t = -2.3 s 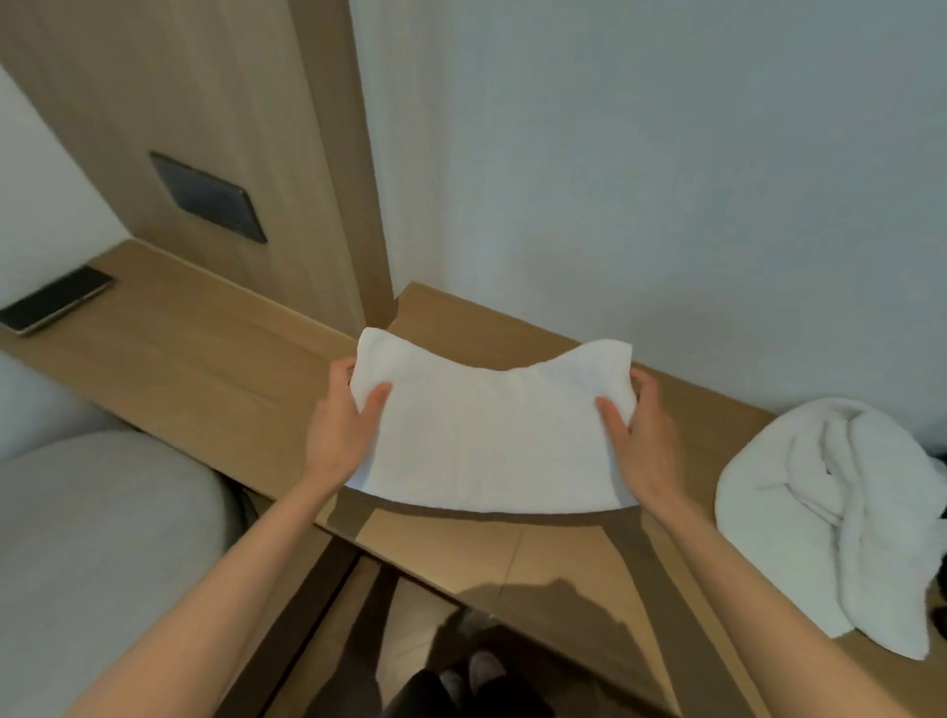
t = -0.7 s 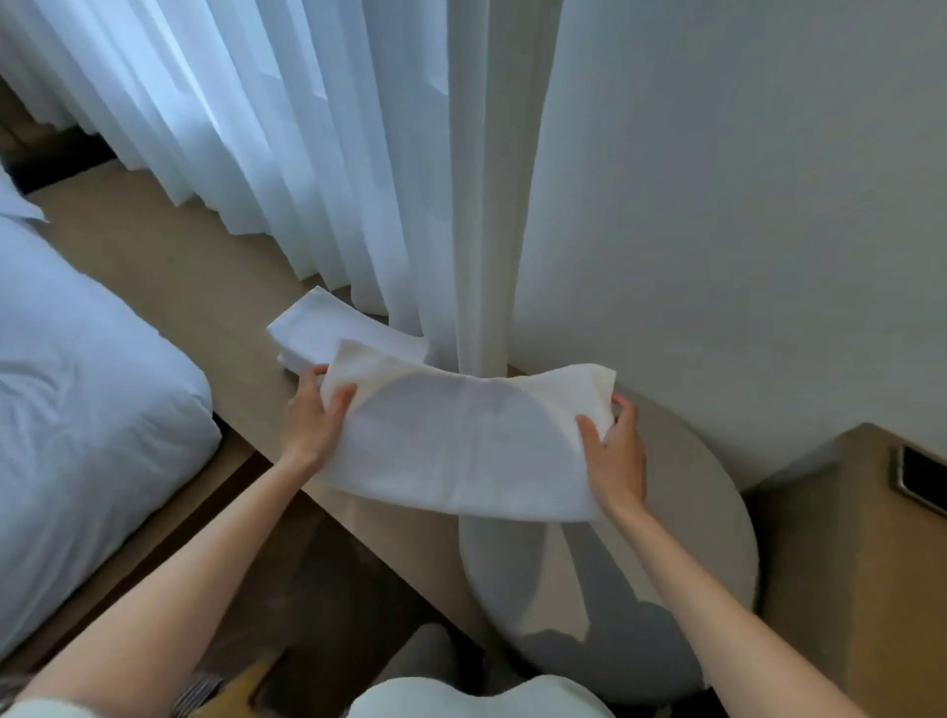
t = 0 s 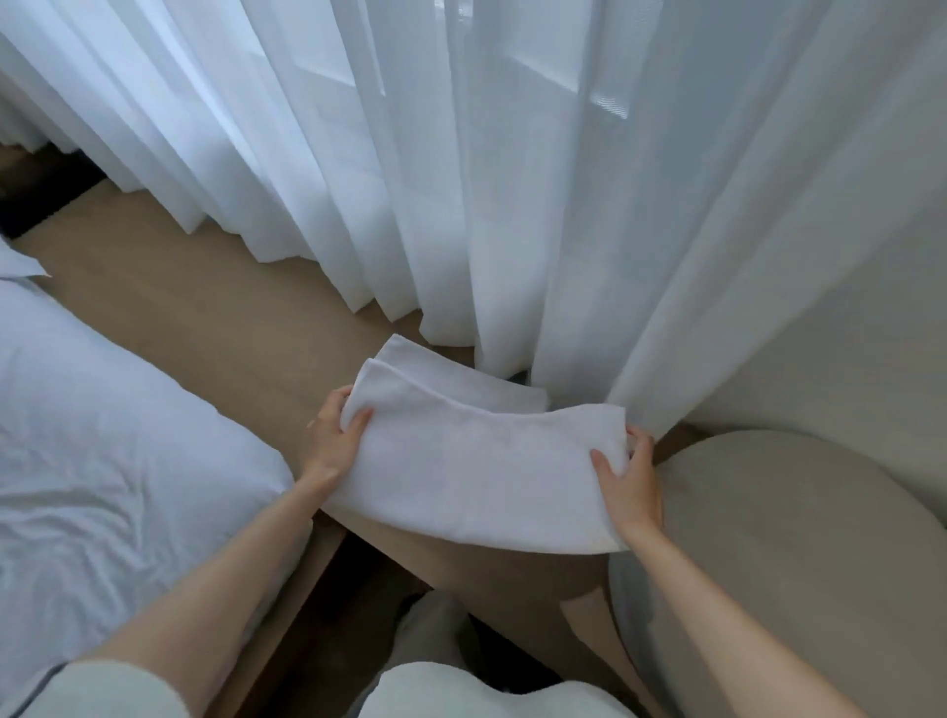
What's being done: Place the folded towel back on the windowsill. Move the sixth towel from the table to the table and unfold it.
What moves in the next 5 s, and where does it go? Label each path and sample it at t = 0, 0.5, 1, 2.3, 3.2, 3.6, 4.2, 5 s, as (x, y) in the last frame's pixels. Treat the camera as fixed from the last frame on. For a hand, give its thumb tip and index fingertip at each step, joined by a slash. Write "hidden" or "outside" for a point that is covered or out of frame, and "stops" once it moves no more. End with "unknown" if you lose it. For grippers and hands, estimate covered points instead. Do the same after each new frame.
white folded towel: (481, 474) (441, 385) (443, 387) (444, 395) (430, 392) (430, 392) hidden hidden
left hand: (368, 405)/(359, 389) (362, 337)/(364, 337) (381, 349)/(382, 349) (428, 388)/(431, 364) (540, 468)/(568, 452) (800, 671)/(856, 664) unknown
right hand: (595, 453)/(621, 432) (553, 398)/(573, 384) (535, 412)/(544, 400) (482, 408)/(493, 387) (604, 524)/(616, 504) outside unknown

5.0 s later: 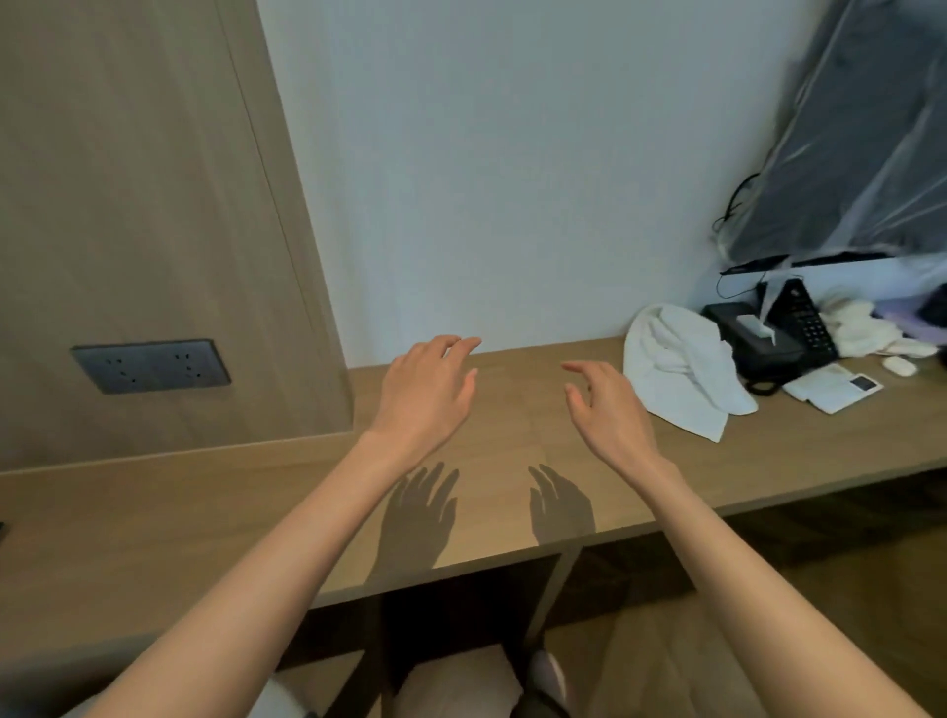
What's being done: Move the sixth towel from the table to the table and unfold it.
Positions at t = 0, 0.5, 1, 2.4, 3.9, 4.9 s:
white towel with label: (684, 370) (684, 370) (674, 372) (536, 408) (549, 363) (576, 369)
left hand: (472, 364)/(475, 331) (622, 345)/(616, 329) (692, 417)/(682, 402) (556, 457)/(522, 432) (526, 345)/(532, 352) (595, 286)/(591, 308)
right hand: (571, 382)/(567, 362) (688, 363)/(679, 351) (717, 397)/(696, 382) (584, 379)/(562, 354) (612, 299)/(613, 306) (605, 247)/(596, 247)

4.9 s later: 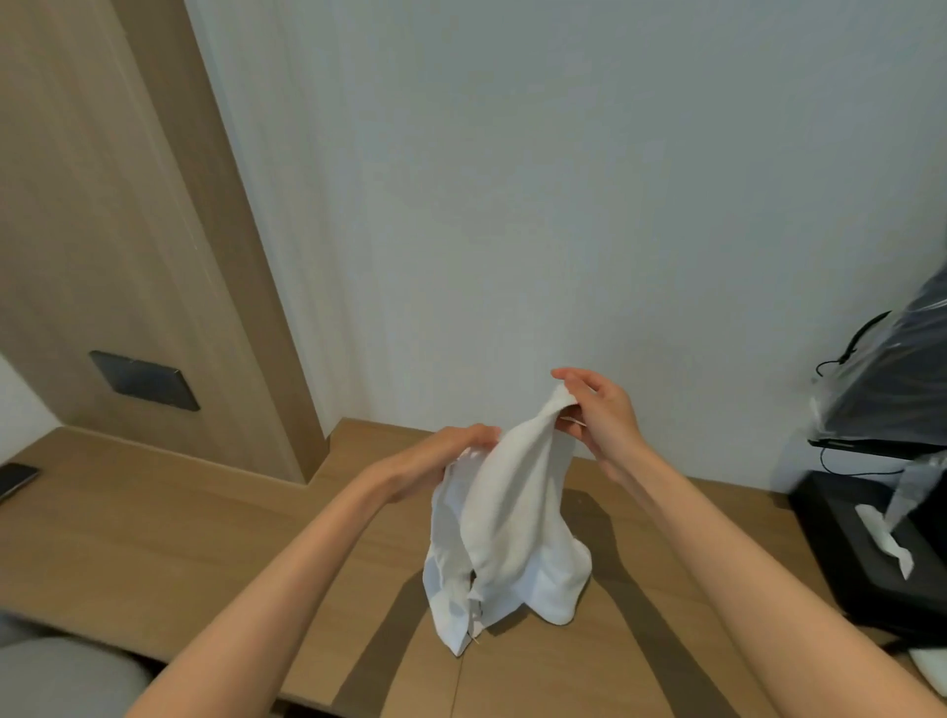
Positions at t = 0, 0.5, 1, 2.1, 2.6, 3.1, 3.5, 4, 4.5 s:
white towel with label: (511, 518) (501, 522) (503, 521) (499, 515) (463, 474) (475, 450) (494, 420) (506, 421) (508, 437)
left hand: (506, 432)/(516, 454) (492, 419)/(479, 428) (440, 416)/(445, 393) (477, 387)/(488, 394) (408, 335)/(419, 333) (375, 312)/(382, 304) (356, 314)/(370, 313) (342, 307)/(348, 310) (342, 321)/(350, 336)
right hand: (564, 379)/(548, 377) (528, 444)/(527, 413) (511, 428)/(503, 427) (491, 389)/(496, 399) (508, 469)/(512, 445) (596, 422)/(592, 411) (616, 382)/(635, 384) (654, 327)/(667, 324) (678, 349)/(663, 367)

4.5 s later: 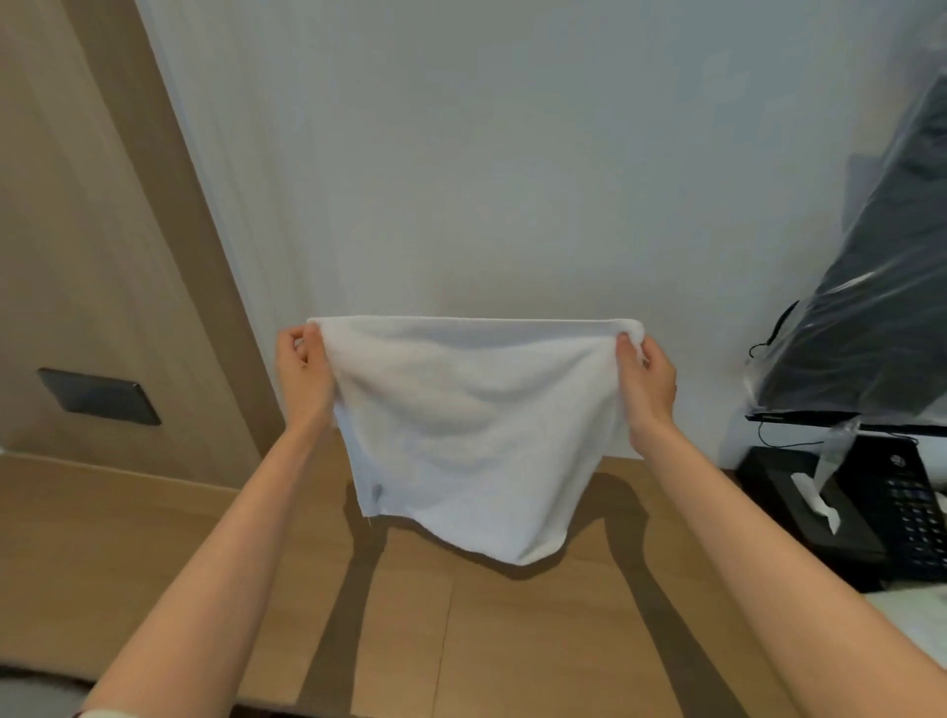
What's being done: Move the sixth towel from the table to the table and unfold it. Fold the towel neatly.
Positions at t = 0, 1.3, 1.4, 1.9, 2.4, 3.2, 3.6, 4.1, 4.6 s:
white towel with label: (476, 426) (505, 570) (509, 563) (511, 546) (510, 541) (495, 549) (498, 547) (504, 559) (510, 563)
left hand: (311, 323)/(320, 338) (409, 444)/(406, 455) (414, 444)/(412, 455) (420, 444)/(413, 446) (410, 548)/(398, 549) (375, 585)/(372, 585) (432, 599)/(422, 563) (410, 606)/(406, 566) (398, 636)/(373, 608)
right hand: (626, 337)/(614, 354) (612, 461)/(604, 460) (606, 461)/(600, 463) (589, 464)/(603, 444) (630, 565)/(636, 558) (589, 607)/(598, 572) (583, 591)/(593, 590) (598, 669)/(619, 669) (655, 656)/(654, 663)

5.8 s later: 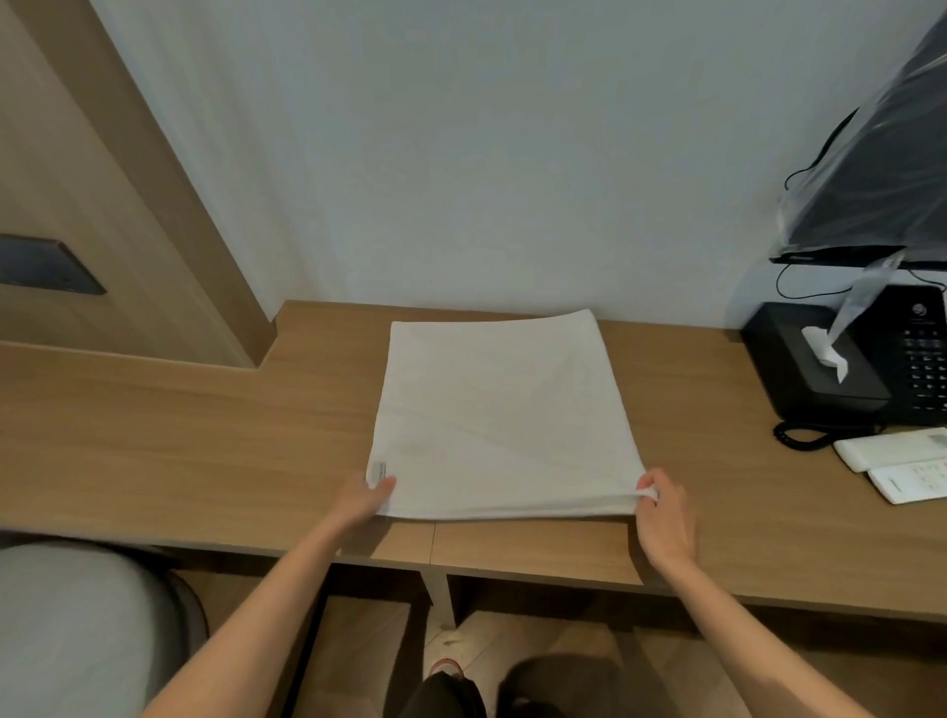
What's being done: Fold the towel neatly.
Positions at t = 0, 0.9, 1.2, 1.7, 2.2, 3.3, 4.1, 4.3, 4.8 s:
white towel with label: (503, 417) (494, 446) (493, 446) (487, 440) (488, 445) (483, 434) stops
left hand: (393, 476)/(385, 484) (461, 519)/(458, 477) (438, 476)/(427, 464) (467, 485)/(434, 431) (444, 463)/(401, 413) (436, 427)/(414, 394) (442, 367)/(426, 339) (451, 359)/(435, 335) (422, 412)/(422, 386)
right hand: (643, 493)/(635, 491) (528, 519)/(512, 478) (548, 481)/(533, 463) (507, 432)/(505, 407) (448, 381)/(453, 380) (430, 334)/(432, 339) (538, 361)/(550, 339) (531, 361)/(539, 339) (549, 413)/(548, 385)

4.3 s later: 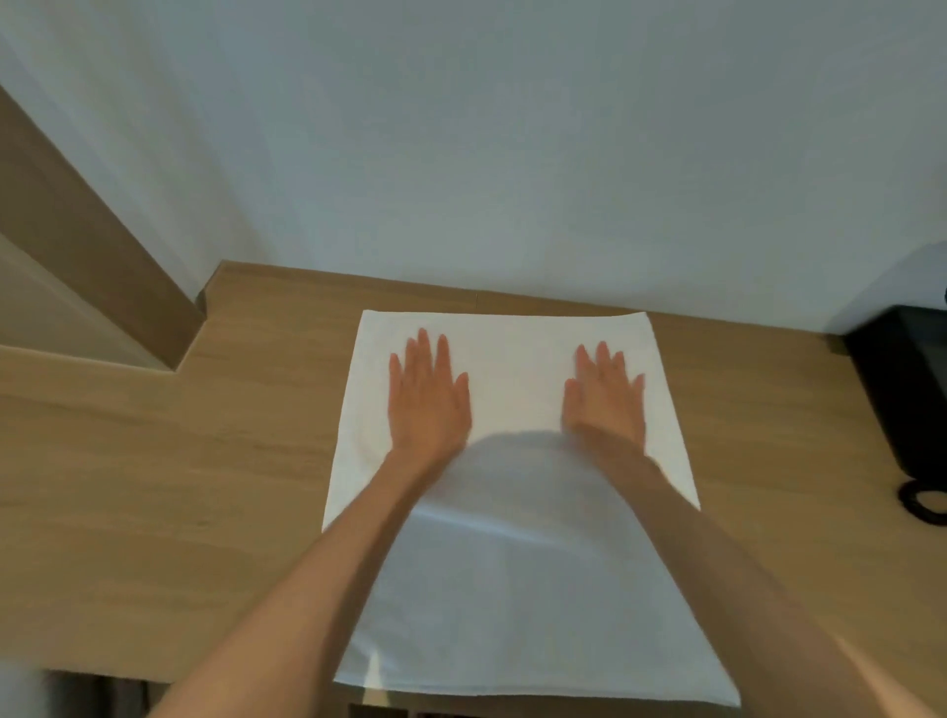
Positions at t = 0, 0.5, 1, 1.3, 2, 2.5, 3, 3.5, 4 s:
white towel with label: (515, 481) (512, 490) (515, 498) (515, 505) (518, 509) (513, 497) stops
left hand: (460, 372)/(437, 333) (418, 460)/(417, 417) (468, 607)/(468, 588) (460, 583)/(460, 578) (397, 549)/(355, 493) (450, 503)/(422, 448) (490, 419)/(473, 371) (411, 398)/(392, 354) (363, 486)/(337, 448)
right hand: (575, 379)/(585, 344) (600, 463)/(600, 419) (533, 511)/(508, 474) (531, 512)/(516, 469) (642, 556)/(654, 501) (567, 530)/(575, 477) (530, 417)/(526, 375) (607, 418)/(622, 379) (662, 488)/(679, 449)

